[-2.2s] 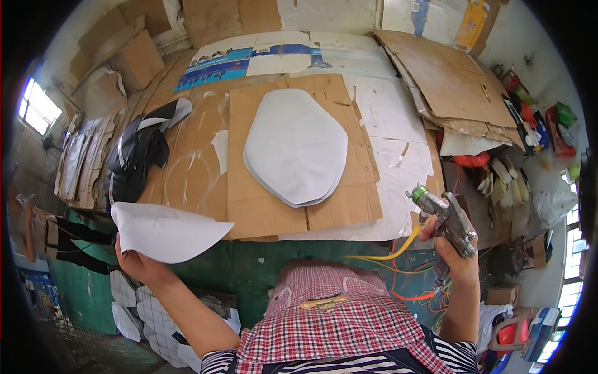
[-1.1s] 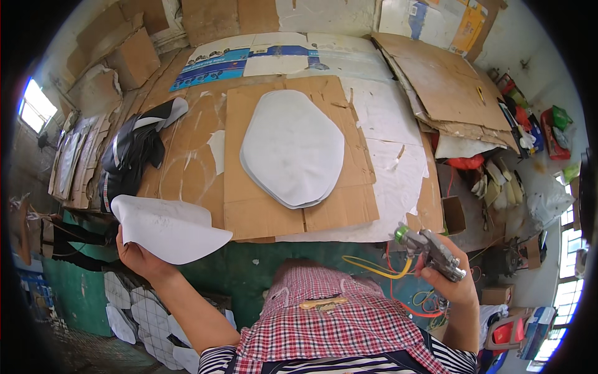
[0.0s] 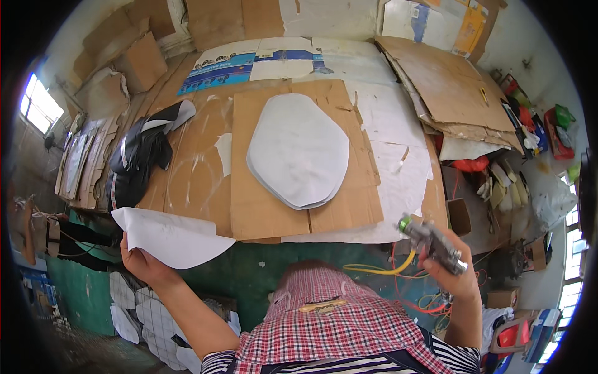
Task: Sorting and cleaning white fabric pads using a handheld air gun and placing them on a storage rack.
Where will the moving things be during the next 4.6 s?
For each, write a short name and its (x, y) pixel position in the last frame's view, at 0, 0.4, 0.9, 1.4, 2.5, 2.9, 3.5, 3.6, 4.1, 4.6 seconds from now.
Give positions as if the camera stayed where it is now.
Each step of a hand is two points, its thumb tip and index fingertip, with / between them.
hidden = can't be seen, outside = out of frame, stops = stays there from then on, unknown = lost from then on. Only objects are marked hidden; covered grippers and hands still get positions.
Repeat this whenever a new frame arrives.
metal spray gun with green nozzle: (434, 243) (432, 249) (439, 233) (446, 241) (265, 300) (248, 308) (272, 290) (285, 286) (370, 255) (345, 250)
white fabric pad: (171, 237) (167, 244) (164, 265) (166, 274) (188, 350) (150, 369) (154, 352) stops
white fabric pad: (299, 151) (299, 151) (299, 151) (299, 151) (299, 151) (299, 151) (299, 151) (299, 151) (294, 159) (275, 196)
left hand: (133, 231)/(131, 219) (120, 247)/(124, 230) (126, 269)/(124, 254) (123, 284)/(122, 269) (179, 353)/(177, 351) outside (207, 304)/(204, 300) (225, 269)/(222, 265) (299, 201)/(286, 198) (251, 235)/(250, 234)
right hand: (424, 263)/(428, 226) (425, 269)/(427, 234) (430, 252)/(430, 219) (438, 261)/(437, 226) (270, 312)/(259, 294) (257, 319)/(244, 305) (279, 305)/(265, 286) (289, 301)/(278, 280) (364, 272)/(364, 245) (346, 265)/(338, 242)

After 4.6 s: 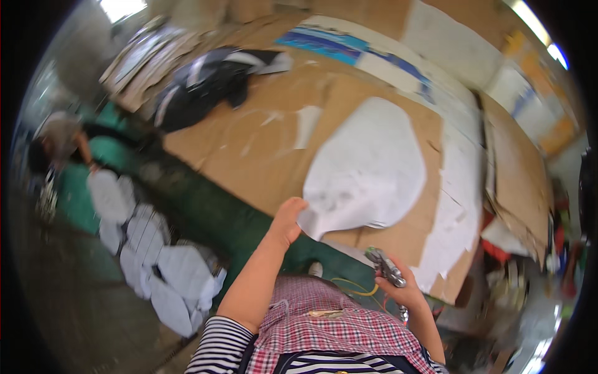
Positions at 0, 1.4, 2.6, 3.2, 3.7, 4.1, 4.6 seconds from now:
metal spray gun with green nozzle: (386, 267) (256, 263) (306, 248) (459, 277) (473, 285) (462, 290) (455, 300)
white fabric pad: (355, 182) (138, 235) (149, 221) stops
wire mesh rack tray: hidden hidden (118, 333) (175, 250) stops
left hand: (306, 204)/(305, 202) (148, 260)/(146, 258) (200, 256)/(189, 254) (221, 253)/(221, 254) (250, 229)/(249, 225) (236, 242)/(237, 241) (244, 219)/(244, 214)
right hand: (379, 281)/(383, 256) (259, 277)/(251, 258) (309, 262)/(297, 246) (441, 290)/(456, 261) (457, 294)/(471, 272) (446, 303)/(462, 278) (441, 314)/(460, 285)

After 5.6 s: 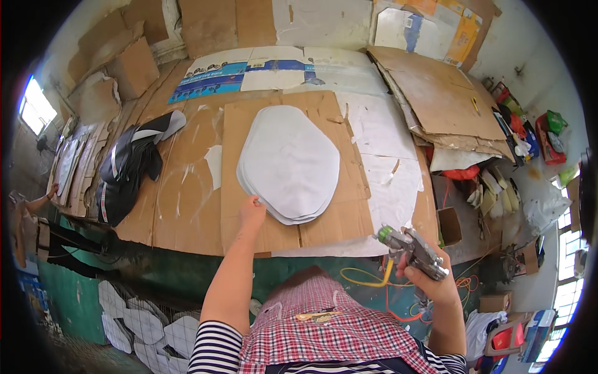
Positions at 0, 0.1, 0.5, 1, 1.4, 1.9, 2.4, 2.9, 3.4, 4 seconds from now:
metal spray gun with green nozzle: (414, 251) (414, 239) (426, 251) (421, 247) (433, 244) (432, 263) (437, 245) (435, 262) (421, 266) (431, 261)
white fabric pad: (290, 162) (290, 162) (287, 162) (289, 161) (287, 162) (249, 187) (155, 239) (151, 246) (142, 246) (138, 256)
left hand: (262, 205)/(255, 200) (266, 204)/(256, 197) (266, 199)/(262, 200) (273, 195)/(273, 195) (289, 205)/(285, 202) (182, 197)/(190, 178) (104, 239)/(111, 213) (90, 258)/(90, 234) (88, 261)/(89, 231) (88, 257)/(86, 230)
right hand: (404, 273)/(407, 237) (406, 261)/(410, 227) (417, 268)/(420, 235) (414, 267)/(417, 232) (420, 268)/(424, 236) (424, 281)/(426, 247) (423, 264)/(428, 232) (423, 283)/(428, 248) (410, 289)/(414, 252) (419, 286)/(424, 249)

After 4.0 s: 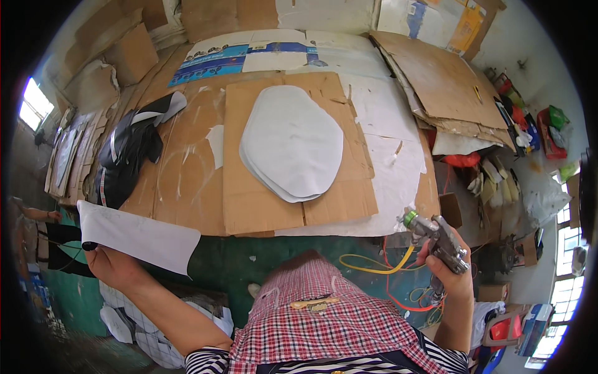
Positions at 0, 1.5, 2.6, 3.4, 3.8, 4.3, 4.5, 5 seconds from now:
metal spray gun with green nozzle: (438, 239) (444, 240) (309, 304) (308, 294) (398, 264) (370, 254) (343, 258) (295, 287)
white fabric pad: (139, 237) (147, 250) (174, 340) (203, 373) stops
white fabric pad: (292, 141) (292, 141) (292, 141) (292, 141) (292, 141) (244, 191) (161, 297) outside
left hand: (87, 241)/(86, 213) (95, 269)/(92, 246) (161, 356)/(155, 354) (220, 321)/(217, 319) (297, 186)/(288, 186) (248, 202)/(251, 201) (223, 259)/(222, 249) (180, 331)/(170, 323)
right hand: (426, 265)/(430, 228) (433, 258)/(435, 227) (313, 322)/(301, 295) (319, 310)/(305, 282) (388, 283)/(391, 253) (365, 274)/(362, 245) (343, 277)/(335, 248) (303, 302)/(290, 280)

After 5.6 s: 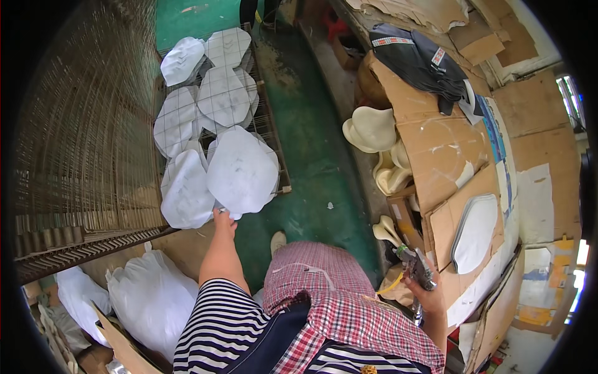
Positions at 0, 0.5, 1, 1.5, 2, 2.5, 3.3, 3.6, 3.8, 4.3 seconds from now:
metal spray gun with green nozzle: (418, 267) (466, 304) (482, 326) (477, 325) (475, 336) (469, 351) (470, 336) (479, 333) (469, 340) (475, 332)
white fabric pad: (242, 171) (284, 152) stops
white fabric pad: (475, 233) (475, 233) (475, 233) (475, 233) (475, 233) (475, 233) (475, 233) (480, 217) stops
left hand: (227, 212)/(215, 205) (276, 191)/(265, 177) (348, 195)/(346, 178) (318, 188)/(318, 179) (333, 189)/(336, 183) (347, 186)/(348, 178) (433, 197)/(432, 190) (438, 205)/(438, 194) (439, 206)/(437, 199) (442, 207)/(440, 204)
right hand: (403, 280)/(411, 257) (455, 309)/(471, 295) (474, 325)/(485, 319) (469, 327)/(481, 317) (467, 336)/(477, 327) (463, 351)/(472, 343) (461, 340)/(474, 329) (473, 333)/(481, 326) (463, 342)/(472, 334) (468, 335)/(477, 324)

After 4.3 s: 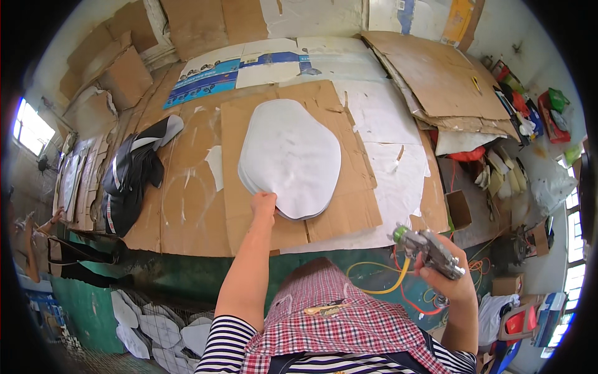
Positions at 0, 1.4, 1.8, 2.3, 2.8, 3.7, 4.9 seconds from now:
metal spray gun with green nozzle: (430, 251) (431, 257) (448, 245) (443, 258) (439, 246) (436, 275) (443, 234)
white fabric pad: (291, 158) (165, 224) (143, 250) (148, 249) (137, 256) (140, 262) (149, 257)
left hand: (275, 194)/(273, 195) (113, 226)/(116, 196) (101, 264)/(99, 236) (99, 271)/(96, 241) (97, 272)/(93, 242) (104, 279)/(96, 245) (102, 271)/(100, 242)
right hand: (421, 273)/(423, 237) (421, 277)/(424, 240) (436, 266)/(440, 232) (431, 279)/(436, 243) (427, 269)/(433, 229) (429, 297)/(432, 258) (432, 259)/(434, 223)

